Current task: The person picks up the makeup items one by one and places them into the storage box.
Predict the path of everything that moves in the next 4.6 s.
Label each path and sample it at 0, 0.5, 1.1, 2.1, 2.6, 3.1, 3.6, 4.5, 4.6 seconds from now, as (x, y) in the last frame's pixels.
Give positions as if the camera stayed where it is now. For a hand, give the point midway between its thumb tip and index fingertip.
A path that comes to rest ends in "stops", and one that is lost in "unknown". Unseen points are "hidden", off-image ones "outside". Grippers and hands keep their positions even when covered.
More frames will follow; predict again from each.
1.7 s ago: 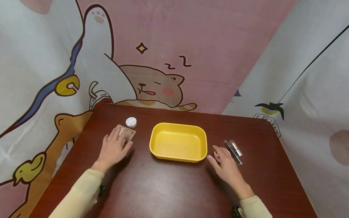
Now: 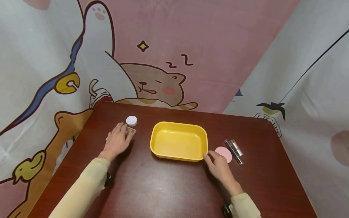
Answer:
left hand: (132, 129) (131, 126) (131, 122) (135, 118) (136, 119) (136, 120) (135, 119) (139, 119) (140, 120)

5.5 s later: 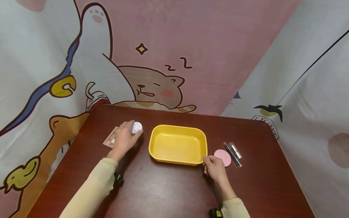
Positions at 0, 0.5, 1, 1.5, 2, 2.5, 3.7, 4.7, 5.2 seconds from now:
small round white jar: (136, 128) (140, 130) (145, 131) (153, 134) (158, 136) (163, 137) (164, 141) (163, 139) (163, 138)
left hand: (141, 126) (145, 129) (150, 131) (159, 134) (165, 136) (169, 137) (169, 143) (167, 142) (166, 139)

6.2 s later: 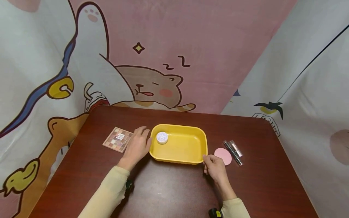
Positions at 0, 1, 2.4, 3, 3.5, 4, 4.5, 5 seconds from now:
square eyeshadow palette: (118, 140) (118, 140) (118, 140) (118, 139) (118, 139) (120, 140) (122, 140) (125, 137)
left hand: (153, 134) (135, 137) (126, 139) (124, 141) (124, 141) (124, 142) (125, 142) (128, 140)

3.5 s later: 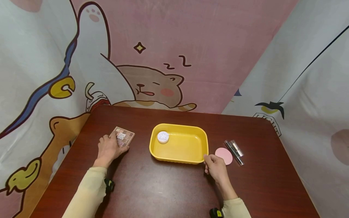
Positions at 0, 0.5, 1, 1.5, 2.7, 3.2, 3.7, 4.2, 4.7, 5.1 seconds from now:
square eyeshadow palette: (119, 139) (121, 139) (123, 139) (126, 137) (133, 133) (137, 133) (142, 134) (148, 135) (155, 137) (161, 138)
left hand: (125, 141) (125, 141) (126, 142) (129, 139) (135, 136) (139, 135) (144, 137) (150, 139) (158, 140) (164, 140)

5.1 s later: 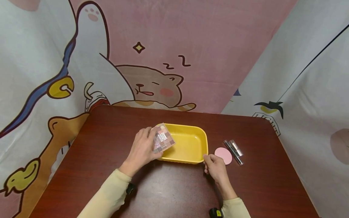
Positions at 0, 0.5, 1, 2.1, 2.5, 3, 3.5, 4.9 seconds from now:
square eyeshadow palette: (160, 138) (168, 139) (173, 140) (181, 144) (183, 146) stops
left hand: (164, 140) (171, 141) (177, 142) (185, 145) (187, 147) (187, 149) (186, 149) (171, 138)

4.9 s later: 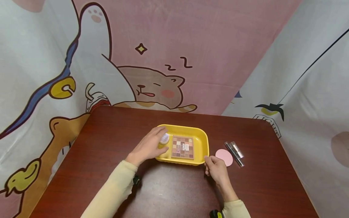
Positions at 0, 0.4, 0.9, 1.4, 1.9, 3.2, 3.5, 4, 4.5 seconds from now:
left hand: (172, 139) (161, 139) (156, 143) stops
right hand: (209, 161) (209, 161) (209, 161) (209, 161) (211, 162) (230, 159) stops

